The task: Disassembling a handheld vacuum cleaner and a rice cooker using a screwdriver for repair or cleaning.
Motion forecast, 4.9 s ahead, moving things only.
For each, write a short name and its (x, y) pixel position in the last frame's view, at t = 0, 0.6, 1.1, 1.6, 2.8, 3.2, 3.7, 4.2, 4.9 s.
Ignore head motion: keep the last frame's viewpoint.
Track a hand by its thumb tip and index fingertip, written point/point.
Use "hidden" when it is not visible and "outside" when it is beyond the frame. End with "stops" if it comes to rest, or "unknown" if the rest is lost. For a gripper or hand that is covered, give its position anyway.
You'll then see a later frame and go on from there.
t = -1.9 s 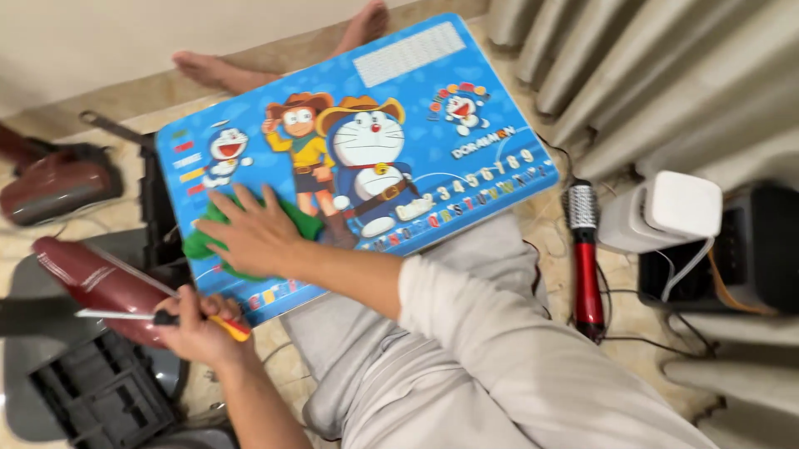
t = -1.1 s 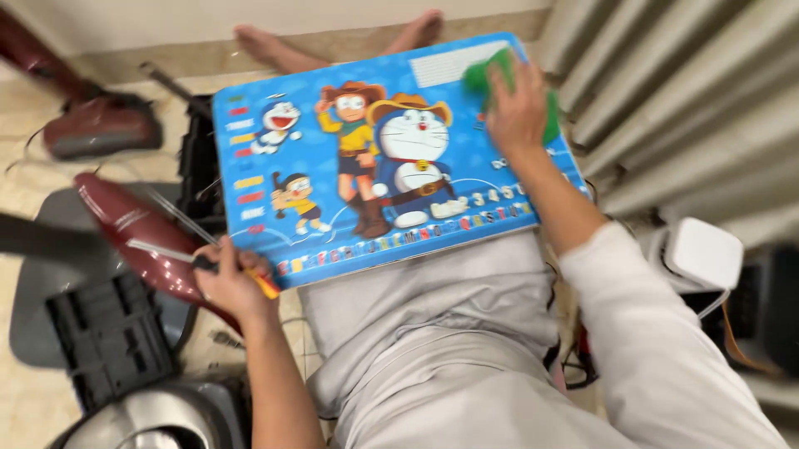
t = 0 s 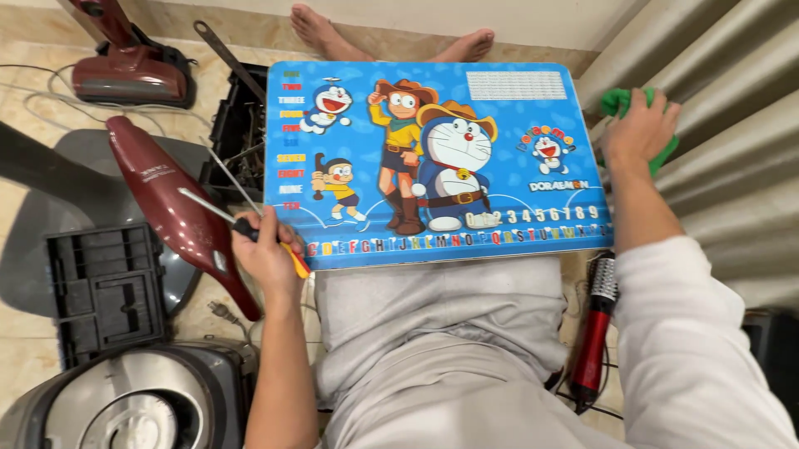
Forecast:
green cloth: (637, 122) (428, 160) (603, 102) (518, 115) (518, 115) (525, 130) (538, 143) (527, 145) (553, 157)
black-handled screwdriver: (237, 224) (234, 219) (243, 221) (267, 209) (337, 102) (347, 137) stops
red and yellow screwdriver: (287, 252) (279, 252) (287, 253) (303, 249) hidden (352, 160) stops
left hand: (269, 209)/(259, 229) (266, 206)/(254, 226) (273, 208)/(260, 226) (297, 204)/(283, 221) (340, 130)/(330, 109) (489, 120)/(483, 118) (527, 98)/(532, 86) (534, 121)/(530, 118) (606, 115)/(595, 111)
right hand: (619, 115)/(636, 87) (396, 157)/(400, 134) (606, 102)/(612, 72) (539, 76)/(545, 49) (536, 136)/(551, 124) (578, 126)/(562, 139) (593, 131)/(575, 145) (577, 126)/(601, 127) (597, 132)/(586, 136)

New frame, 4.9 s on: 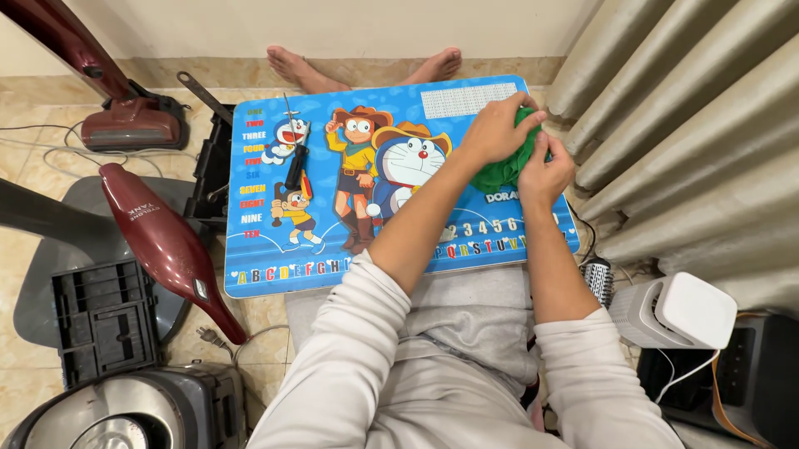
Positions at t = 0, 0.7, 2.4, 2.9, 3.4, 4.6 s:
green cloth: (506, 160) (490, 144) (516, 137) stops
silver rice cooker: (131, 415) (131, 415) outside outside (261, 309) (397, 202)
left hand: (541, 115)/(534, 112) (350, 137)/(339, 128) outside unknown
right hand: (541, 132)/(533, 136) (538, 131)/(536, 130) (464, 153)/(471, 151) (296, 415)/(273, 371) (403, 334)/(403, 321) (507, 154)/(513, 156)

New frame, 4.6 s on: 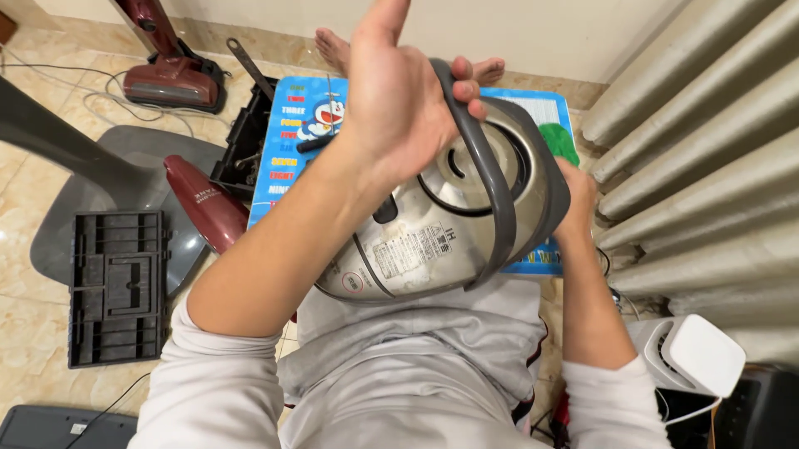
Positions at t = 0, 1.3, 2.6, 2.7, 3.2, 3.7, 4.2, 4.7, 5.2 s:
black-handled screwdriver: (317, 142) (324, 117) (340, 220) (348, 229) (331, 216) (333, 219) (327, 215) (285, 191) (523, 126)
silver rice cooker: (439, 202) (435, 207) (423, 198) (422, 197) (429, 204) stops
round steam vent cap: (472, 160) (472, 160) (470, 161) (468, 163) (481, 156) (593, 179) (596, 308) (549, 319) (581, 313)
left hand: outside/(480, 54) (354, 135)/(346, 119) (366, 266)/(365, 231) (411, 284)/(385, 227) (401, 277)/(368, 222) (399, 279)/(368, 225) (387, 275)/(358, 222) (289, 213)/(272, 181) (516, 146)/(537, 67)
right hand: (549, 173)/(555, 176) (396, 339)/(437, 310) (438, 211)/(472, 107) (441, 211)/(469, 116) (445, 205)/(479, 99) (552, 213)/(578, 197) (584, 318)/(599, 303) (553, 342)/(541, 311) (634, 237)/(641, 226)

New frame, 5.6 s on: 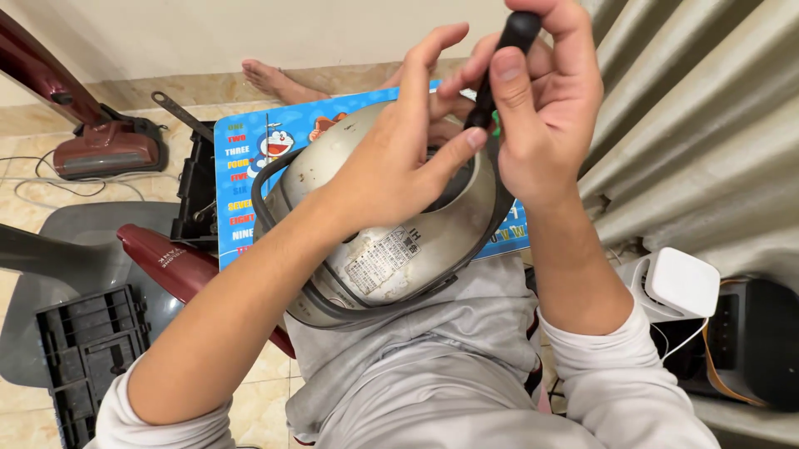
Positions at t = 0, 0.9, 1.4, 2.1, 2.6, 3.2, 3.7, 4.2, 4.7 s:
black-handled screwdriver: (487, 97) (453, 121) (451, 117) (450, 121) (451, 122) (458, 128) (448, 136) (451, 136) (443, 129)
left hand: (482, 131)/(466, 34) (424, 171)/(436, 141) (424, 169)/(436, 140) (422, 167)/(432, 142) (422, 170)/(433, 141) (423, 172)/(446, 125) (424, 170)/(432, 148) (424, 171)/(435, 139) (424, 171)/(442, 89)
right hand: (504, 54)/(511, 13) (470, 85)/(463, 50) (495, 50)/(460, 50) (495, 53)/(462, 52) (498, 58)/(460, 60) (501, 70)/(480, 73) (482, 87)/(447, 65) (457, 101)/(469, 62) (449, 93)/(460, 51)

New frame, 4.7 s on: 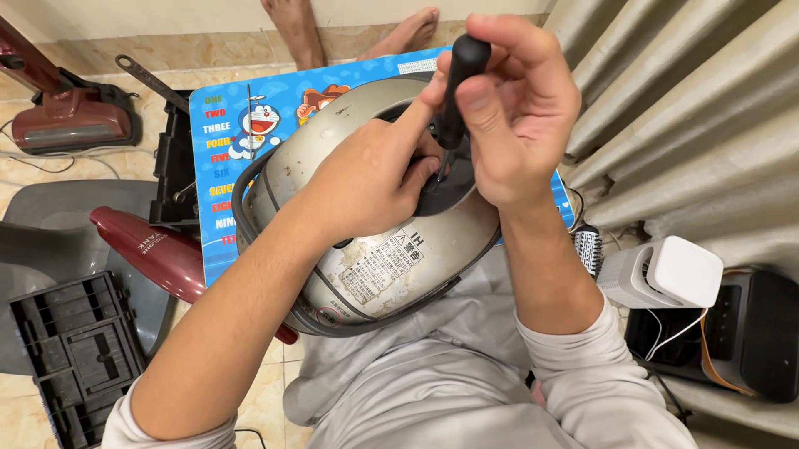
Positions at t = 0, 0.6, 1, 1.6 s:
left hand: (428, 166)/(452, 71) (429, 168)/(450, 93) (427, 167)/(454, 87) (431, 165)/(455, 120)
right hand: (467, 84)/(481, 29) (476, 90)/(482, 43) (491, 91)/(500, 48) (482, 78)/(495, 28)

